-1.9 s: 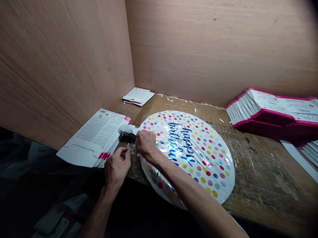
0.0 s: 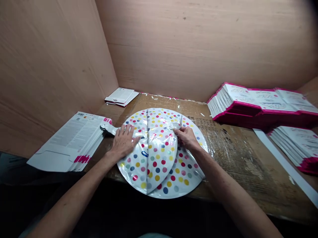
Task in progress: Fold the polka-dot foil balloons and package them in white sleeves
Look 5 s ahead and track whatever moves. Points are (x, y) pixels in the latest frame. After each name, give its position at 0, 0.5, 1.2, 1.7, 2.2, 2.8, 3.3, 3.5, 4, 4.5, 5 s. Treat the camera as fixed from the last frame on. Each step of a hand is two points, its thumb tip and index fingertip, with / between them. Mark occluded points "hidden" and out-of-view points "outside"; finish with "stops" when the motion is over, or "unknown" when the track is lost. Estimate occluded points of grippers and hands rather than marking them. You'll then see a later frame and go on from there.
polka-dot foil balloon: (169, 151) (171, 145) (183, 142) (172, 149) (175, 121) (172, 124) (171, 125) (187, 131) (163, 152) (158, 139) (157, 134)
left hand: (138, 136)/(132, 126) (162, 167)/(154, 168) (186, 157)/(171, 157) (188, 148)/(183, 133) (155, 126)/(157, 135) (156, 126)/(150, 116) (164, 127)/(156, 119) (161, 124)/(155, 121) (157, 150)/(152, 154) (145, 149)/(145, 147) (139, 141)/(139, 143)

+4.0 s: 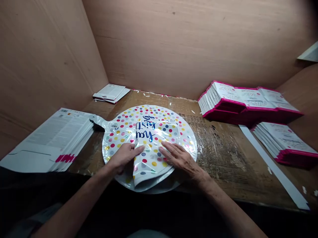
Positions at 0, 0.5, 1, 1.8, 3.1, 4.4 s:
polka-dot foil balloon: (154, 151) (148, 137) (148, 132) (144, 138) (161, 163) (151, 172)
white printed sleeve: (47, 139) (47, 139) (47, 139) (47, 139) (53, 141) (122, 141)
left hand: (147, 148)/(142, 152) (135, 148)/(136, 146) (129, 139)/(129, 141) (132, 140)/(128, 137) (70, 146)/(77, 147) (125, 157)/(126, 161)
right hand: (167, 165)/(160, 151) (157, 137)/(161, 144) (138, 142)/(137, 138) (150, 131)/(155, 133) (155, 150)/(160, 154) (148, 157)/(153, 148)

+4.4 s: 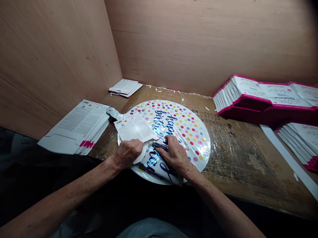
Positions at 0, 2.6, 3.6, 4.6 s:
white printed sleeve: (135, 131) (162, 130) (176, 155) (180, 157)
left hand: (138, 146)/(138, 150) (151, 126)/(163, 125) (178, 151)/(179, 141) (182, 154)/(182, 144)
right hand: (159, 148)/(164, 140) (161, 149)/(155, 140) (183, 170)/(179, 168) (193, 190)/(187, 180)

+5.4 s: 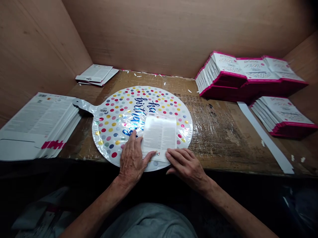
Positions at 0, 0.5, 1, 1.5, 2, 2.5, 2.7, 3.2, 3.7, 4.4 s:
white printed sleeve: (159, 139) (144, 124) (128, 107) (94, 76) (93, 73) stops
polka-dot foil balloon: (142, 122) (142, 122) (142, 122) (142, 122) (144, 124) (150, 122) (149, 122) (150, 124) (148, 121) (158, 124)
left hand: (155, 151)/(145, 141) (146, 133)/(146, 133) (113, 113)/(117, 119) (87, 79)/(88, 78) (106, 137)/(105, 140) (117, 139)/(115, 142) (111, 132)/(111, 141) (104, 112)/(99, 113) (100, 105)/(97, 104) (141, 134)/(139, 132)
right hand: (166, 169)/(164, 155) (148, 141)/(151, 138) (129, 133)/(128, 139) unknown

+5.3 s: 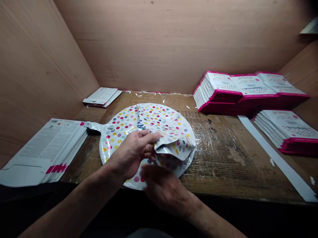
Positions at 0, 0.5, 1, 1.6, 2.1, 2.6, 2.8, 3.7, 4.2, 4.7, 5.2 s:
polka-dot foil balloon: (166, 136) (164, 145) (158, 116) (160, 120) (160, 119) (174, 124) (154, 136) (144, 134) (140, 139) (142, 152) (142, 139)
left hand: (168, 138)/(158, 143) (155, 142)/(152, 133) (139, 120)/(142, 129) (142, 122)/(136, 115) (151, 124)/(143, 117) (147, 128)/(149, 132) (149, 141)/(147, 144) (122, 148)/(123, 146) (134, 151)/(130, 136) (120, 162)/(124, 160) (123, 146)/(119, 153)
right hand: (151, 187)/(144, 181) (192, 141)/(185, 133) (168, 104)/(176, 110) (182, 116)/(183, 118) (172, 127)/(167, 122) (171, 140)/(170, 135) (150, 176)/(149, 146) (146, 131)/(153, 137) (143, 133)/(149, 138) (149, 149)/(150, 149) (149, 138)/(154, 140)

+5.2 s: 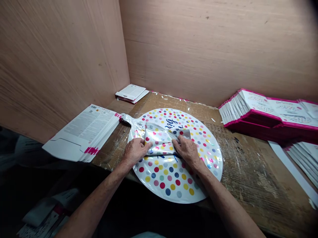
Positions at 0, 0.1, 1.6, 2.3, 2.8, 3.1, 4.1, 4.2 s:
polka-dot foil balloon: (163, 140) (163, 140) (171, 143) (170, 163) (167, 174) (179, 164) (208, 191) (206, 190)
white printed sleeve: (80, 131) (80, 131) (80, 131) (80, 131) (80, 131) (82, 132) (164, 149) (166, 149)
left hand: (151, 143)/(145, 149) (150, 143)/(145, 149) (159, 142)/(157, 141) (163, 146)/(162, 140) (162, 155)/(160, 157) (115, 137)/(107, 134) (161, 163)/(163, 162) (166, 165)/(165, 164)
right hand: (174, 140)/(177, 143) (175, 140)/(177, 144) (176, 136)/(182, 139) (161, 154)/(161, 154) (162, 158)/(162, 159) (179, 149)/(179, 152) (207, 171)/(203, 172) (205, 170)/(201, 171)

